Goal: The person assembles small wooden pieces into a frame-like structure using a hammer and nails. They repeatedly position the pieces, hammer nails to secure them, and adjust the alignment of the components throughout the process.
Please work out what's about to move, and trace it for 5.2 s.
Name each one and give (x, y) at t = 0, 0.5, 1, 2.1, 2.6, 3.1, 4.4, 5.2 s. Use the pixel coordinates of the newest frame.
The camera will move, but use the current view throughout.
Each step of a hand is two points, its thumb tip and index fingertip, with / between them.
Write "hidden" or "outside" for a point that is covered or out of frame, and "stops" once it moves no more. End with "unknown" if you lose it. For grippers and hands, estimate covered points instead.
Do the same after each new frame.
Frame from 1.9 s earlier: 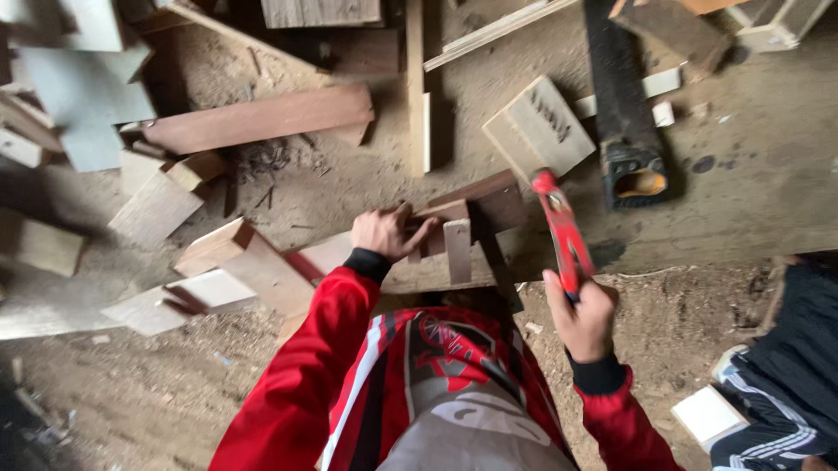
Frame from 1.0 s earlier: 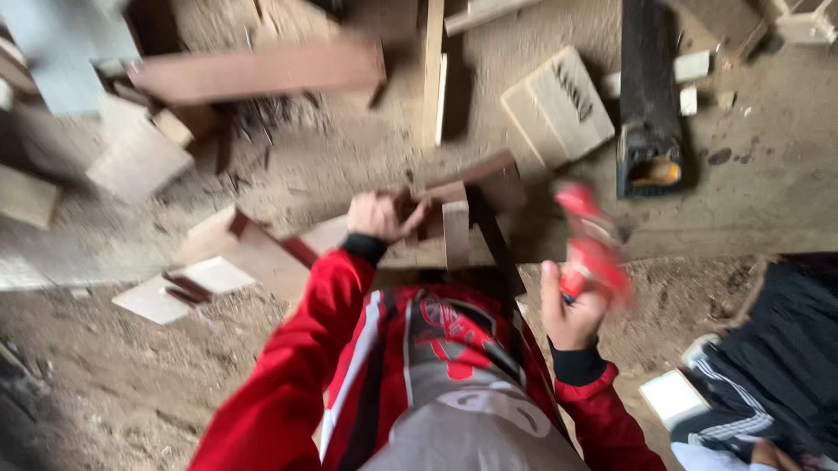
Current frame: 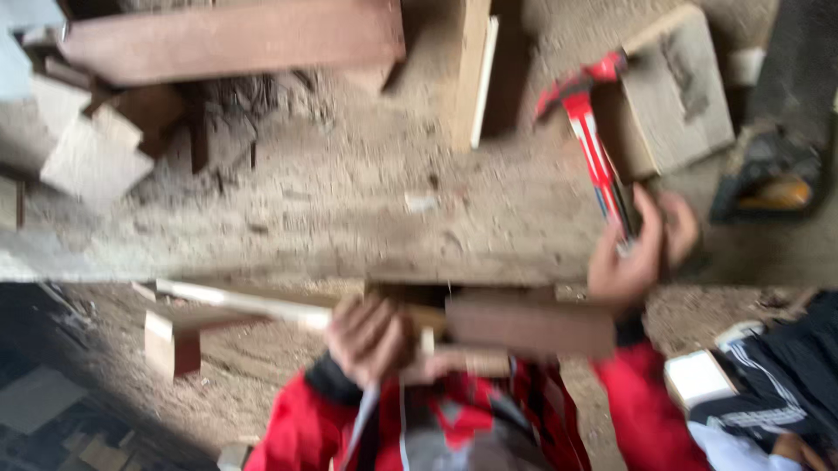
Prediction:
red claw hammer: (592, 144) (482, 191) stops
long wooden assembly with crosspiece: (288, 307) (295, 291) (309, 299) (316, 298) (315, 298) (308, 295) (177, 291) (180, 287)
dark wooden mallet: (530, 327) (563, 371) (555, 245) (551, 157) (557, 163) (548, 176) (441, 255) (459, 216)
small plywood strip: (471, 361) (471, 379) (491, 300) (487, 237) (486, 241) (485, 230) (400, 181) (412, 189)
left hand: (427, 337)/(396, 322) (456, 374)/(401, 319) (458, 282)/(414, 259) (400, 207)/(411, 169) (428, 209)/(432, 163) (414, 203)/(428, 148) (372, 202)/(358, 177) (387, 215)/(375, 180)
right hand: (604, 213)/(622, 204) (530, 311)/(538, 308) (545, 280)/(555, 278) (558, 246)/(589, 209) (555, 254)/(588, 229) (533, 264)/(570, 221) (615, 376)/(634, 383) (634, 325)/(641, 320)

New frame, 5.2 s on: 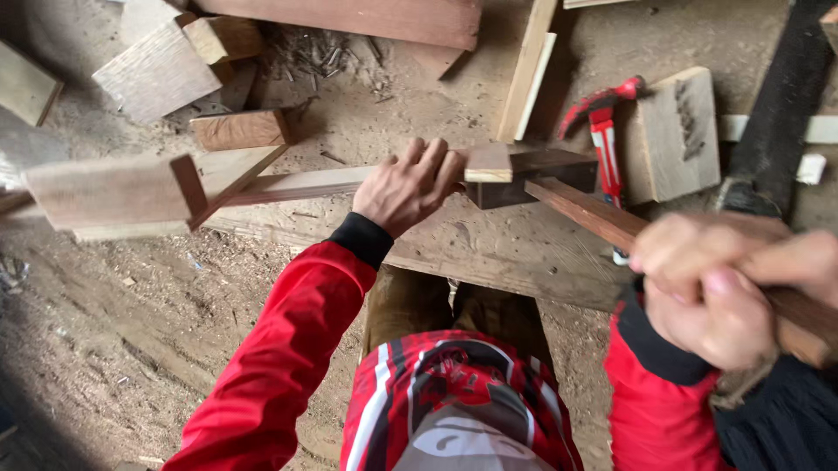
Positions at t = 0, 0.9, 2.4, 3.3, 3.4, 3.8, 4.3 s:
long wooden assembly with crosspiece: (249, 191) (257, 191) (258, 184) (302, 196) (301, 203) (296, 198) (297, 185)
dark wooden mallet: (540, 187) (530, 174) (520, 181) (531, 189) (530, 198) (533, 195) (527, 135)
small plywood strip: (488, 164) (480, 181) (477, 175) (476, 202) (478, 202) (477, 218) (474, 201)
left hand: (457, 182)/(457, 146) (436, 180)/(439, 150) (499, 188)/(458, 162) (499, 230)/(463, 190) (496, 235)/(460, 193) (495, 265)/(462, 218) (492, 243)/(469, 184)
right hand: (719, 278)/(725, 275) (639, 358)/(671, 348) (633, 347)/(677, 349) (579, 402)/(590, 399) (604, 398)/(595, 403) (555, 413)/(570, 403) (567, 303)/(532, 290)

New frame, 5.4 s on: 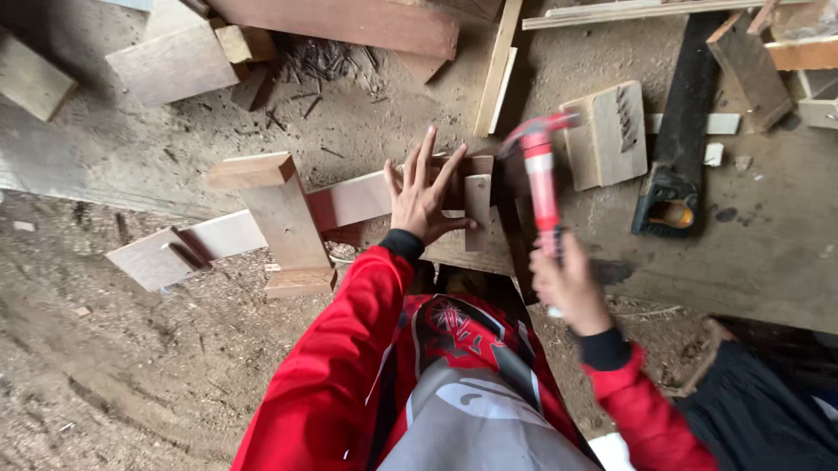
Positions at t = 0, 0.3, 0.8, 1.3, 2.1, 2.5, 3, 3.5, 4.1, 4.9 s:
red claw hammer: (542, 190) (499, 193) (481, 198) (461, 200) (391, 190) (367, 200) (394, 176) (421, 158) (361, 193) (319, 237)
long wooden assembly with crosspiece: (321, 209) (319, 209) (323, 209) (342, 204) (335, 192) (341, 222) (342, 227) (349, 231) (328, 244) (356, 267)
small plywood strip: (477, 212) (477, 210) (478, 206) (489, 205) hidden hidden (491, 218) (498, 218) hidden hidden
left hand: (476, 231)/(464, 146) (477, 225)/(464, 142) (479, 222)/(464, 142) (486, 212)/(471, 132) (504, 185)/(458, 130) (492, 174)/(439, 136) (494, 173)/(427, 135) (495, 173)/(430, 138) (475, 173)/(406, 152) (448, 163)/(392, 163)
right hand: (533, 253)/(540, 247) (504, 263)/(516, 252) (486, 265)/(502, 258) (494, 269)/(507, 223) (452, 240)/(459, 244) (431, 215)/(447, 221) (415, 142)/(437, 166) (423, 87)/(433, 118) (416, 193)/(429, 201) (389, 236)/(414, 245)

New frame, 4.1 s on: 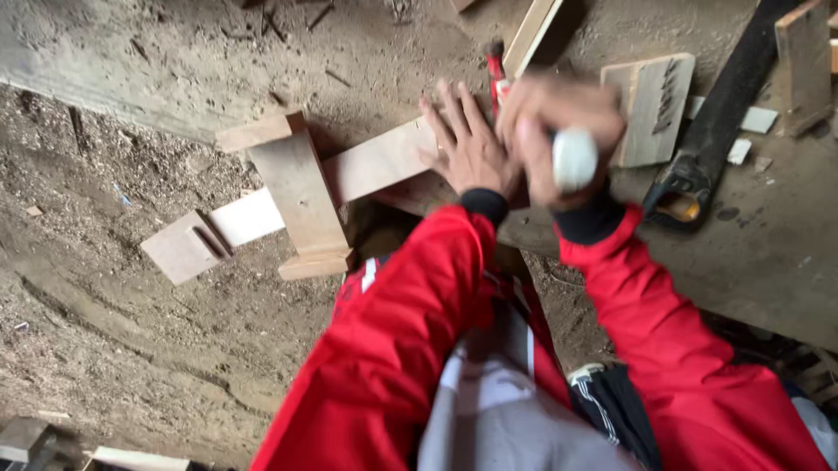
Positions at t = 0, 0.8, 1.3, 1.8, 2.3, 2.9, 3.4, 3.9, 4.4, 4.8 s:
red claw hammer: (504, 94) (473, 132) (448, 124) (440, 136) (459, 106) (512, 189) (492, 164) (484, 153) (453, 187) (446, 178)
long wooden assembly with crosspiece: (340, 177) (366, 210) (357, 221) (366, 228) (371, 215) (373, 215) (358, 200) (359, 204) (386, 260) (382, 260)
left hand: (526, 133)/(457, 90) (499, 116)/(440, 98) (503, 130)/(431, 128) (521, 140)/(438, 126) (519, 121)/(442, 113) (541, 164)/(460, 124) (538, 150)/(462, 108) (537, 149)/(457, 127) (523, 167)/(457, 168) (527, 170)/(462, 170)
right hand: (530, 124)/(531, 139) (505, 165)/(516, 186) (466, 135)/(489, 165) (438, 94)/(455, 126) (446, 81)/(457, 89) (511, 279)/(523, 283) (524, 244)/(539, 253) (525, 188)/(541, 206) (463, 208)/(479, 214) (461, 205)/(480, 217)

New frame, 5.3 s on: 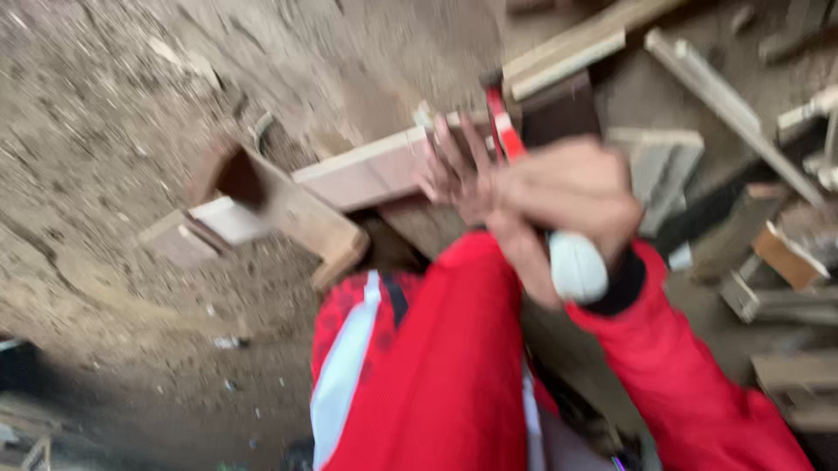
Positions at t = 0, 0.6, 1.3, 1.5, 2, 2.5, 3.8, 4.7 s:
red claw hammer: (512, 141) (514, 120) (578, 69) (605, 93) (712, 125) (794, 232) (682, 308) (675, 313)
long wooden assembly with crosspiece: (327, 183) (337, 201) (361, 155) (364, 163) (373, 151) (349, 160) outside outside
small plywood strip: hidden hidden (556, 150) (550, 157) (581, 170) (635, 234) (573, 254) (609, 268)
left hand: (547, 149)/(482, 114) (553, 158)/(485, 113) (569, 139)/(498, 88) (562, 158)/(513, 95) (558, 189)/(526, 71) (463, 166)/(511, 148) (468, 138)/(557, 133) (477, 127)/(533, 71)
right hand: (496, 210)/(501, 206) (520, 131)/(542, 158) (599, 47)/(604, 87) (715, 46)/(691, 87) outside outside (761, 431)/(709, 418) (742, 413)/(688, 398)

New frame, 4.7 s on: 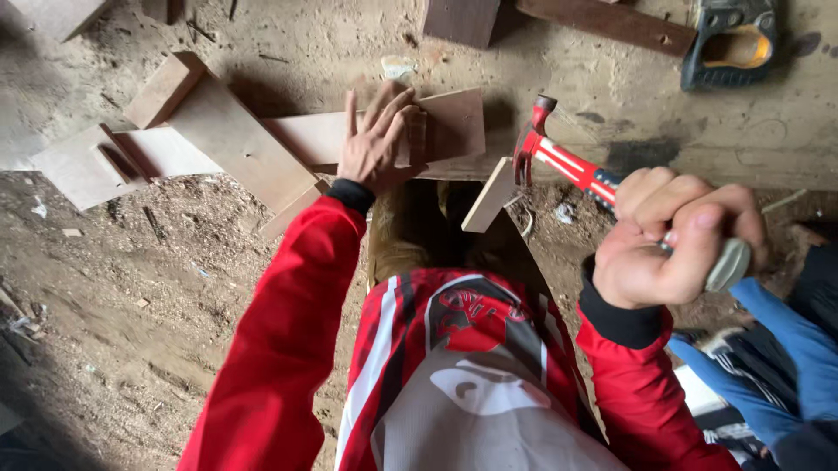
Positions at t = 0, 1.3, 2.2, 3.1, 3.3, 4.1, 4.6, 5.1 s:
red claw hammer: (580, 173) (566, 213) (573, 210) (593, 207) (613, 216) (690, 242) (690, 236) (625, 235)
long wooden assembly with crosspiece: (281, 141) (330, 153) stops
small plywood strip: (490, 195) (500, 174) (487, 171) (549, 190) (539, 203) (585, 189) (591, 184) (553, 184)
left hand: (419, 161)/(407, 101) (498, 194)/(489, 177) (488, 185)/(466, 171) (548, 205)/(519, 197) (546, 216)/(517, 208) (590, 205)/(560, 197) (598, 202)/(566, 198) (562, 194)/(537, 211)
right hand: (709, 201)/(688, 220) (548, 255)/(557, 257) (549, 220)/(542, 223) (580, 222)/(573, 230) (599, 231)/(590, 235) (672, 262)/(659, 267) (672, 259)/(661, 268) (617, 258)/(612, 269)

